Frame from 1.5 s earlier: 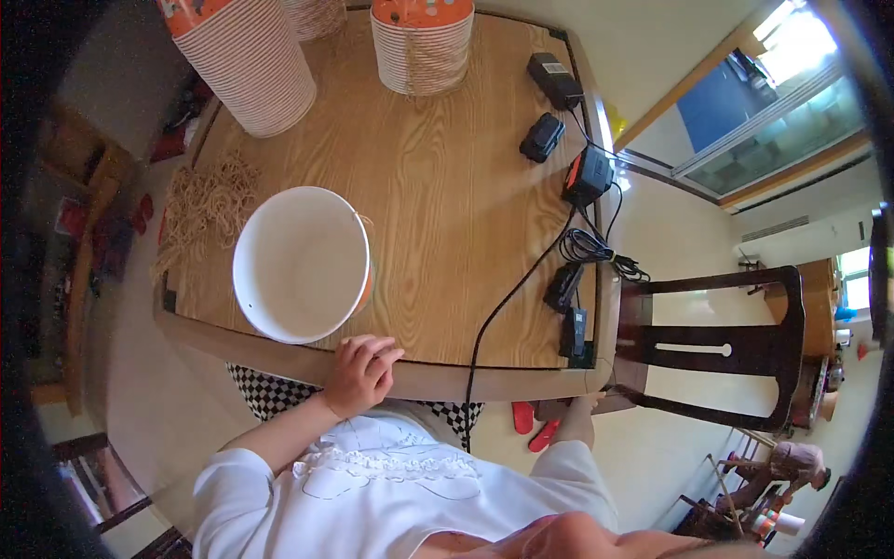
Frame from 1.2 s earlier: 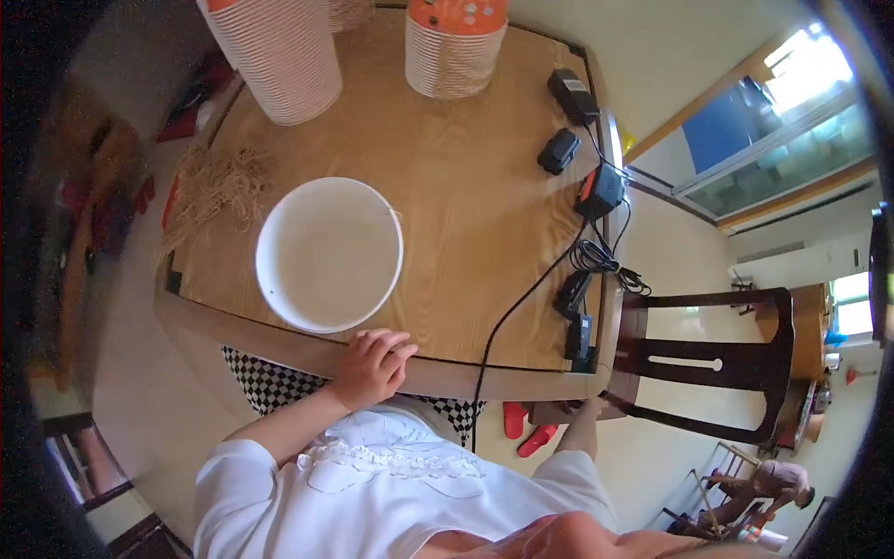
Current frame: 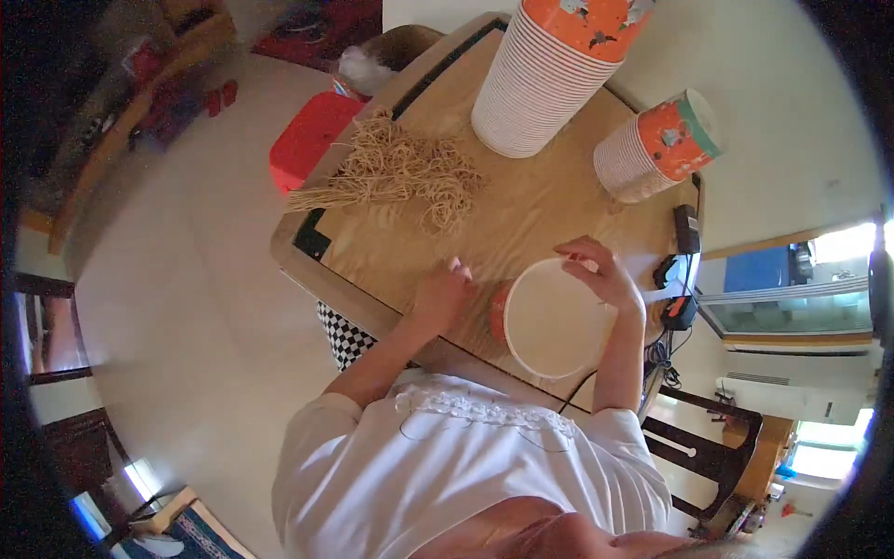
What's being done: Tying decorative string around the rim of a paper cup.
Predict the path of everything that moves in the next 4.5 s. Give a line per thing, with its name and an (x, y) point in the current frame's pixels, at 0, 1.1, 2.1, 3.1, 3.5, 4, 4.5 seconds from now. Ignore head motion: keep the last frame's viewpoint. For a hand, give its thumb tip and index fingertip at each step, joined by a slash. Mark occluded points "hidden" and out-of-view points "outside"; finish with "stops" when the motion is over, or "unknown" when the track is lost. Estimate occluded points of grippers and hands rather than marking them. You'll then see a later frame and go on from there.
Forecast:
orange paper cup with white inside: (553, 317) (631, 358) (561, 359) (538, 352) stops
piece of tan twine: hidden (623, 339) (540, 328) (551, 317) (545, 301) stops
left hand: (467, 287)/(463, 275) (654, 154)/(652, 198) (536, 329)/(535, 326) (544, 318)/(543, 317) (534, 314)/(530, 308) stops
right hand: (569, 267)/(562, 254) (629, 320)/(630, 310) (542, 344)/(551, 318) (556, 322)/(560, 319) (571, 303)/(567, 305) (553, 306)/(549, 299) (550, 310)/(548, 301)

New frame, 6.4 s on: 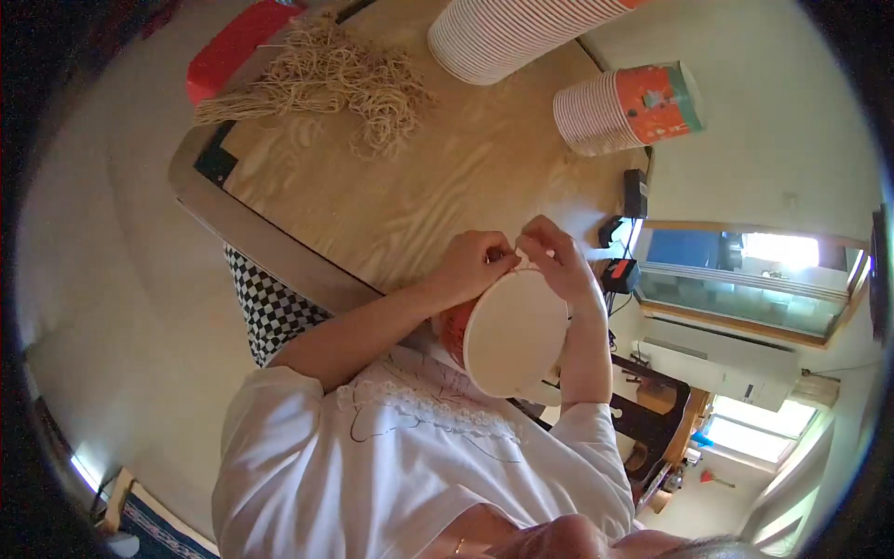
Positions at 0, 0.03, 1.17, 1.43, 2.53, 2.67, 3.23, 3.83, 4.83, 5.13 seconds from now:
orange paper cup with white inside: (506, 330) (506, 331) (493, 335) stops
right hand: (523, 241)/(526, 243) (521, 241)/(524, 243) (525, 253)/(522, 257) (524, 258)/(521, 258) (526, 259)/(524, 260) (526, 263)/(526, 263) (523, 270)/(524, 267) (524, 277)/(527, 272) (524, 269)/(528, 266) (524, 267)/(524, 259)

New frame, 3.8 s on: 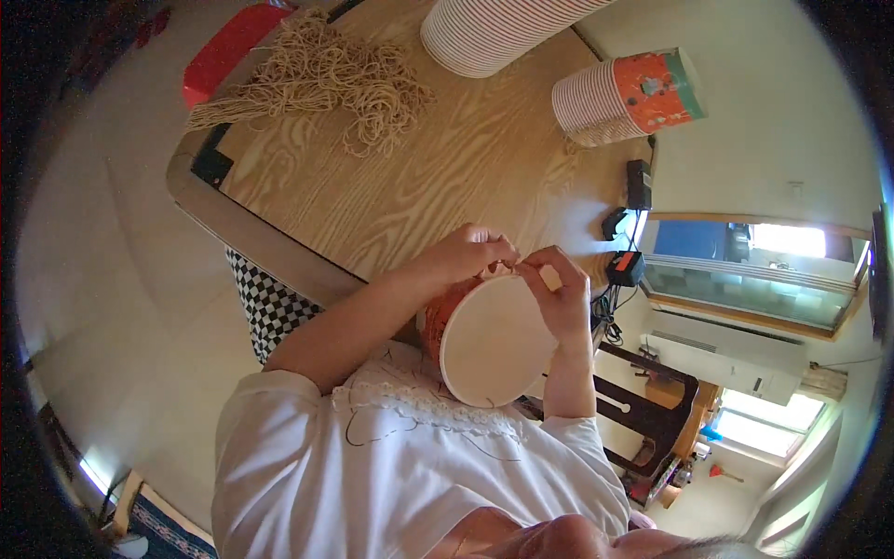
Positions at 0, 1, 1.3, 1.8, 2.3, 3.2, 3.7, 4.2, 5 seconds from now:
left hand: (520, 255)/(512, 265) (516, 266)/(517, 263) (514, 260)/(513, 257) (505, 253)/(505, 251) (504, 249)/(503, 247) (504, 265)/(502, 258) (507, 261)/(505, 258) (504, 247)/(502, 246) (496, 239)/(493, 238)
right hand: (523, 271)/(527, 267) (523, 263)/(527, 261) (523, 261)/(523, 253) (521, 263)/(524, 258) (520, 261)/(523, 257) (518, 264)/(519, 257) (516, 262)/(518, 261) (519, 260)/(521, 256) (511, 258)/(514, 253)

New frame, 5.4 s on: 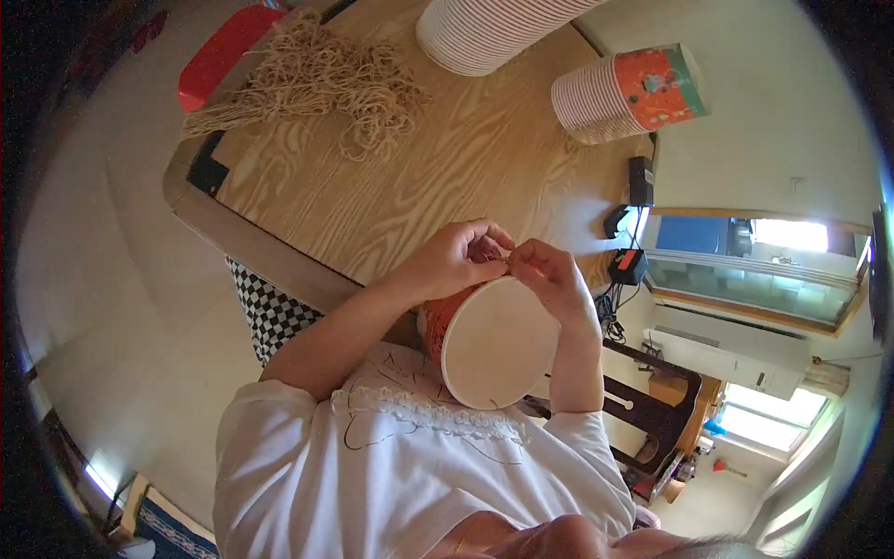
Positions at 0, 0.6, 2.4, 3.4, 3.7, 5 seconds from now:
piece of tan twine: (507, 263) (507, 270) (508, 268) (503, 261) (505, 266) (506, 290)
left hand: (506, 269)/(507, 249) (502, 267)/(500, 260) (503, 260)/(498, 263) (497, 258)/(492, 258) (496, 262)/(491, 261) (518, 232)/(524, 216)
right hand: (512, 266)/(511, 266) (515, 265)/(513, 266) (516, 262)/(512, 266) (512, 264)/(511, 265) (513, 265)/(512, 263) (526, 245)/(522, 244)

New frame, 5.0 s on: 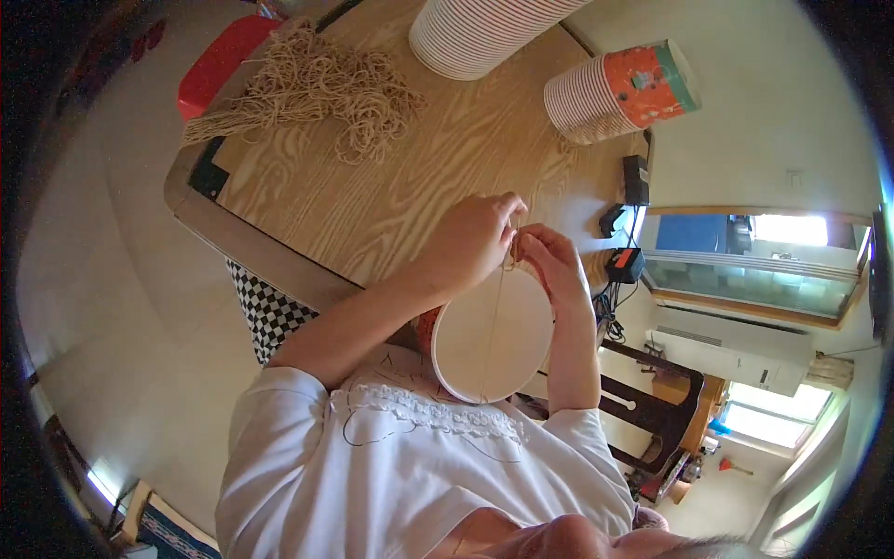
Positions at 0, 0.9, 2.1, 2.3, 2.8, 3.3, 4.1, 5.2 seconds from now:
piece of tan twine: (500, 288) (494, 288) (496, 299) (494, 303) (473, 275) (449, 309) (440, 307) hidden
left hand: (511, 230)/(517, 214) (504, 247)/(500, 237) (490, 245)/(487, 240) (486, 245)/(482, 242) (490, 227)/(498, 224) (500, 285)/(501, 279) (492, 275)/(491, 271) (502, 275)/(502, 240)
right hand: (520, 243)/(516, 243) (515, 250)/(513, 253) (499, 272)/(507, 267) (500, 278)/(508, 273) (512, 280)/(525, 269) (511, 295)/(523, 284) (504, 283)/(504, 278) (609, 329)/(602, 307)

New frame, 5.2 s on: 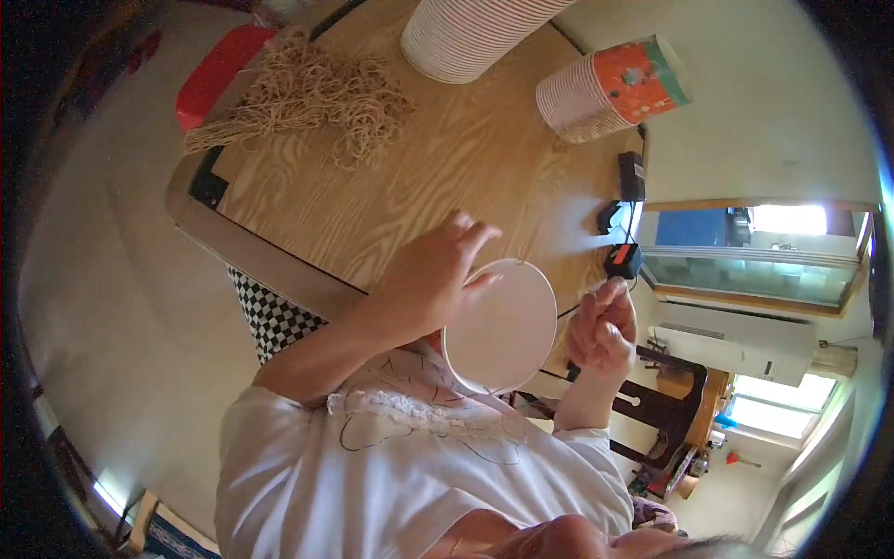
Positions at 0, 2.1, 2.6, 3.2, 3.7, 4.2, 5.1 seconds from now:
orange paper cup with white inside: (497, 326) (724, 79) (652, 73) (645, 75) (640, 76) (637, 64) (637, 64)
left hand: (497, 273)/(495, 239) (436, 211)/(440, 199) (435, 213)/(438, 203) (434, 215)/(439, 205) (435, 215)/(438, 205) (438, 213)/(439, 204) (445, 209)/(445, 202)
right hand: (605, 321)/(598, 300) (756, 124)/(771, 101) (701, 106)/(708, 82) (689, 109)/(696, 83) (664, 110)/(687, 86) outside unknown

